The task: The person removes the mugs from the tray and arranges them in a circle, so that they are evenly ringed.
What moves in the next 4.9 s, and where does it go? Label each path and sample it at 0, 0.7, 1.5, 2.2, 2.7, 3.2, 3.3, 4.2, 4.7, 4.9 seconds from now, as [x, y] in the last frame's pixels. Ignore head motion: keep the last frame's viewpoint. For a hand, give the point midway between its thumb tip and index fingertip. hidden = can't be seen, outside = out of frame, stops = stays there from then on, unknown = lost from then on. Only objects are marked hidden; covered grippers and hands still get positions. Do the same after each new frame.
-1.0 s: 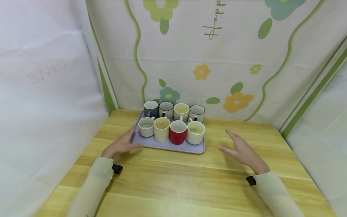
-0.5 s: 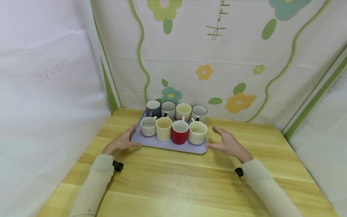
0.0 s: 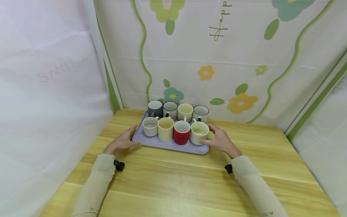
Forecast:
cream mug: [199, 133] [199, 132] [199, 134] [213, 134] [233, 129] [244, 126] stops
right hand: [202, 133] [200, 131] [199, 133] [215, 132] [237, 127] [248, 124] [248, 125] [248, 127] [252, 122] [250, 118]

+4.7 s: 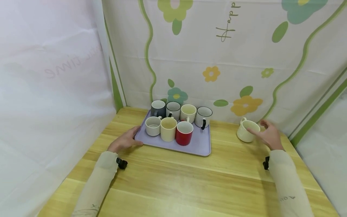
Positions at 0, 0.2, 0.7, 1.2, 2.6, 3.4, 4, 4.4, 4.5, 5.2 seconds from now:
red mug: [184, 133] [184, 133] [184, 133] [184, 133] [190, 135] [222, 138] [231, 139] [233, 139] [234, 139] [236, 136]
right hand: [256, 125] [254, 121] [222, 125] [193, 130] [190, 130] [224, 133] [234, 135] [236, 135] [237, 135] [241, 132]

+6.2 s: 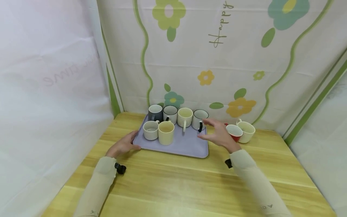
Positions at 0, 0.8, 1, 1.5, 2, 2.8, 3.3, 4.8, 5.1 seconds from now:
pale yellow mug: [166, 133] [166, 133] [166, 133] [166, 133] [172, 134] [224, 146] [267, 151] [263, 139] [263, 138]
right hand: [200, 130] [168, 130] [165, 129] [164, 129] [171, 130] [225, 141] [269, 146] [267, 135] [267, 132]

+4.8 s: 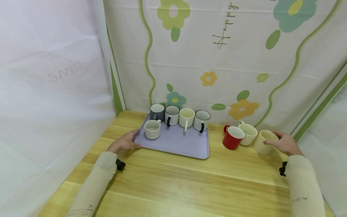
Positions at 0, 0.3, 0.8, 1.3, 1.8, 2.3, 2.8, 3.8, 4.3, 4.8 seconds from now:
short white mug: [152, 130] [152, 130] [152, 130] [152, 130] [152, 130] [152, 130] [151, 129] [184, 153] [248, 170] [280, 157]
right hand: [270, 138] [269, 135] [264, 128] [217, 117] [169, 121] [152, 127] [151, 126] [183, 152] [248, 167] [284, 156]

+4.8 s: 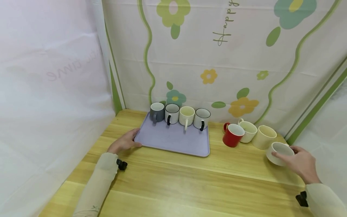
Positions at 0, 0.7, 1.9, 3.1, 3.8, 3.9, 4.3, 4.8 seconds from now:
white mug with black rim and handle: [202, 118] [202, 118] [202, 118] [202, 118] [202, 124] [202, 125] [209, 133] [239, 151]
right hand: [284, 153] [285, 149] [231, 127] [201, 123] [211, 125] [213, 126] [223, 133] [257, 154]

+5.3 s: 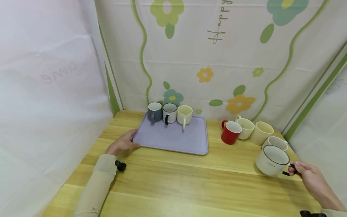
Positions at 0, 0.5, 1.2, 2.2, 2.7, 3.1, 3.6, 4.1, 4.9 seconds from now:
white mug with black rim and handle: [272, 161] [278, 160] stops
cream mug: [184, 115] [184, 115] [184, 115] [184, 115] [184, 115] [185, 115] [184, 122] [206, 135] [265, 167]
right hand: [293, 166] [299, 166] [304, 161] [212, 126] [185, 125] [184, 124] [194, 124] [220, 140] [290, 181]

